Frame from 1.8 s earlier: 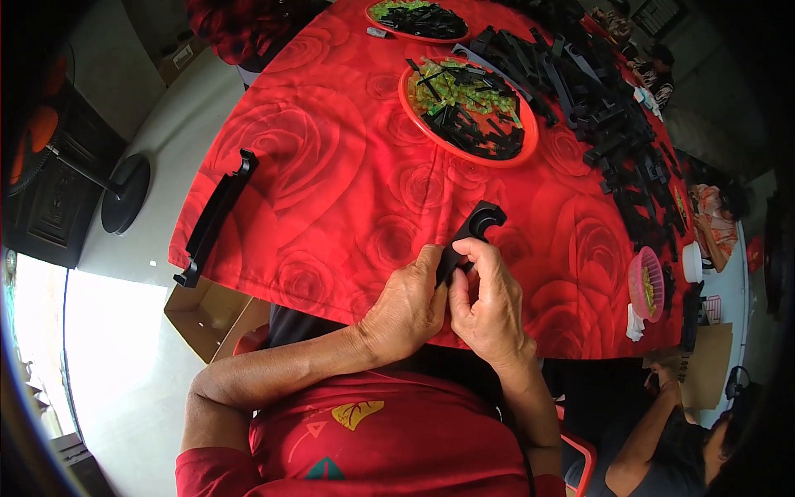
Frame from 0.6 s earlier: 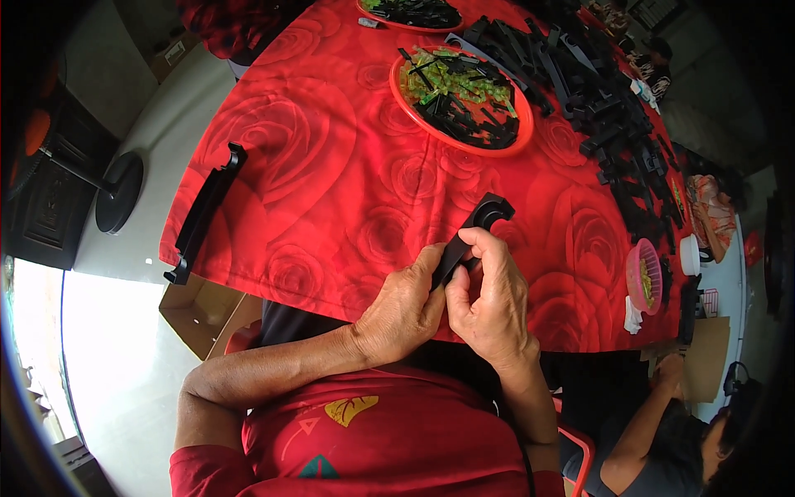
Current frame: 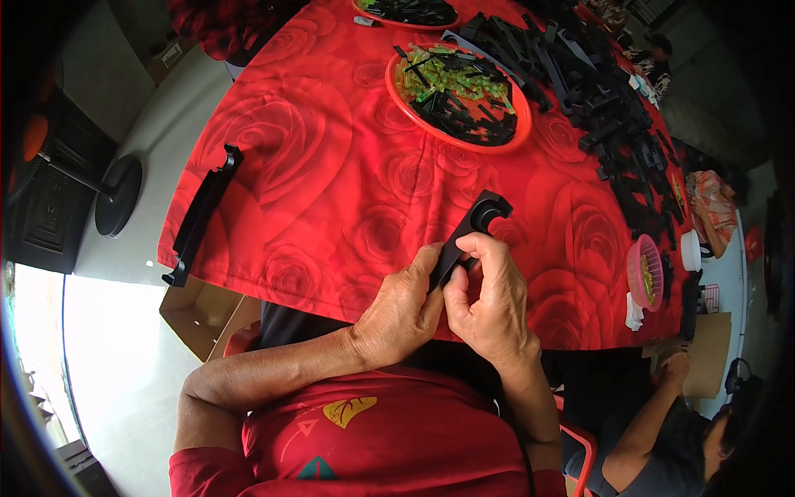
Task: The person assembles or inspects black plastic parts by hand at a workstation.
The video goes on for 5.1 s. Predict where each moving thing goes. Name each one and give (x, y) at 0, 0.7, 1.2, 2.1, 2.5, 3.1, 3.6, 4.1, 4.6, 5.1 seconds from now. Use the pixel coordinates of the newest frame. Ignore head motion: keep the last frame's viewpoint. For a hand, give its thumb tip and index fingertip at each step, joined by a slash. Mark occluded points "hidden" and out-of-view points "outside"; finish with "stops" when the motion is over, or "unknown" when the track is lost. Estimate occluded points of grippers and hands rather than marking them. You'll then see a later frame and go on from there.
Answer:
long black plastic bracket with hooked ends: (445, 263) (442, 280) (439, 294) (437, 289) (431, 282) (383, 265) (399, 260) (399, 262) (396, 270) (399, 280)
left hand: (440, 285)/(447, 253) (441, 292)/(441, 281) (436, 309)/(431, 292) (438, 301)/(429, 287) (422, 298)/(419, 277) (375, 285)/(371, 260) (379, 284)/(391, 259) (374, 282)/(394, 267) (376, 297)/(394, 277) (374, 303)/(391, 282)
right hand: (459, 268)/(462, 233) (485, 272)/(506, 214) (474, 292)/(473, 269) (465, 285)/(462, 271) (453, 283)/(445, 267) (415, 264)/(401, 249) (435, 258)/(433, 234) (427, 278)/(417, 263) stops

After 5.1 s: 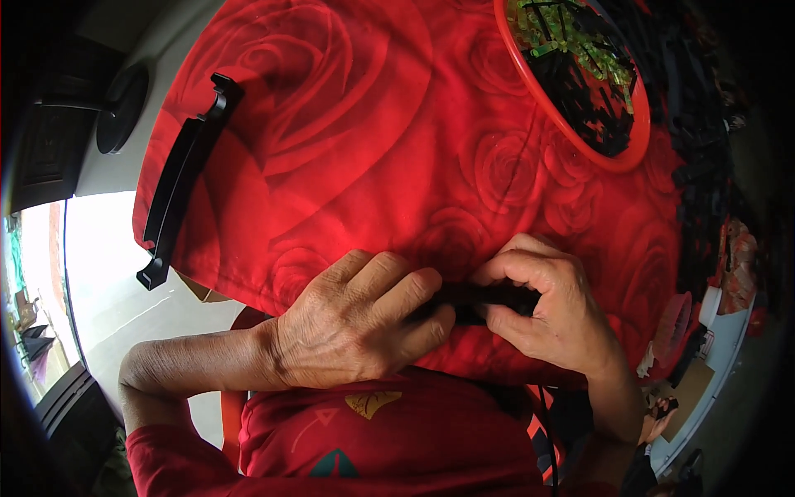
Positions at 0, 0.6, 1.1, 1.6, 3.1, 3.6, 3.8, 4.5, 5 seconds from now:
long black plastic bracket with hooked ends: (447, 296) (452, 294) (419, 312) (318, 245) (194, 181) (199, 189) stops
long black plastic bracket with hooked ends: hidden hidden hidden hidden hidden hidden (663, 185) (516, 293) (515, 296)
left hand: (412, 329)/(440, 313) (413, 329)/(436, 312) (390, 326)/(410, 281) (298, 298)/(328, 234) (194, 208)/(156, 183) (357, 296)/(344, 289) (357, 292)/(343, 290) (445, 308)/(496, 258) (453, 297)/(475, 254)
right hand: (491, 304)/(483, 282) (489, 308)/(483, 289) (485, 330)/(490, 296) (534, 274)/(531, 263) (580, 234)/(588, 217) (656, 157)/(672, 156) (651, 171)/(664, 176) (549, 350)/(551, 351) (572, 314)/(572, 307)

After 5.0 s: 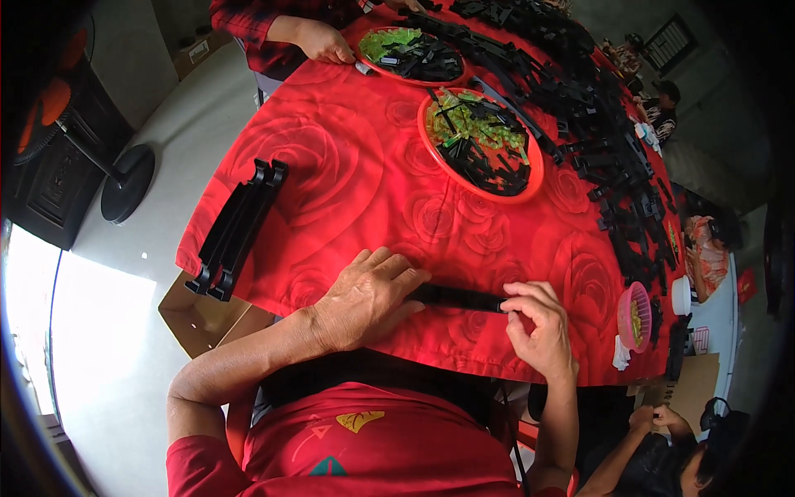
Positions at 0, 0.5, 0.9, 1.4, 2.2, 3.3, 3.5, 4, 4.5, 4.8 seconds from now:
long black plastic bracket with hooked ends: (457, 297) (453, 312) (453, 312) (453, 312) (453, 312) (442, 329) stops
small green circuit strip: hidden hidden hidden (493, 156) hidden (462, 330) (458, 335) (454, 333) stops
left hand: (415, 309)/(424, 276) (445, 393)/(470, 368) (480, 454)/(533, 480) outside (474, 280)/(473, 312) (416, 347)/(422, 317) (414, 350)/(424, 320) stops
right hand: (513, 312)/(509, 305) (488, 170)/(489, 163) (483, 153)/(484, 133) (500, 161)/(498, 151) (488, 276)/(466, 244) (474, 336)/(475, 324) (472, 341)/(473, 329) (472, 341)/(470, 328) (476, 335)/(477, 326) (476, 344)/(469, 330)

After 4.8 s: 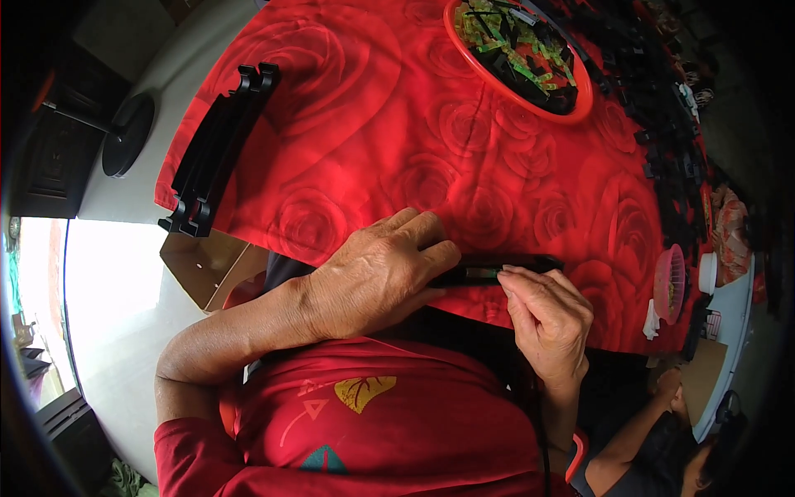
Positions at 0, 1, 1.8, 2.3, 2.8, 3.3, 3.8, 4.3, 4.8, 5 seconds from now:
long black plastic bracket with hooked ends: (226, 148) (226, 148) (226, 148) (226, 148) (227, 131) (334, 215) (400, 266) (418, 257) (417, 257) (411, 258)
long black plastic bracket with hooked ends: (472, 268) (458, 288) (475, 304) (485, 303) (486, 285) (545, 220) (542, 228) stops
small green circuit strip: (483, 272) (466, 296) hidden hidden hidden (531, 227) (523, 227) stops
left hand: (437, 294)/(454, 256) (416, 296)/(447, 262) (454, 306)/(458, 280) (464, 304)/(471, 282) (245, 177)/(226, 153) (313, 256)/(321, 234) (357, 309)/(373, 282) (379, 311)/(399, 278) (383, 310)/(400, 279) (371, 304)/(390, 276)
right hand: (512, 289)/(506, 271) (491, 304)/(503, 270) (489, 316)/(500, 297) (508, 320)/(495, 314) (495, 314)/(499, 291) (553, 255)/(561, 237) (525, 272)/(524, 251) (450, 266)/(452, 254) (453, 261)/(453, 258) (443, 276)/(448, 257)

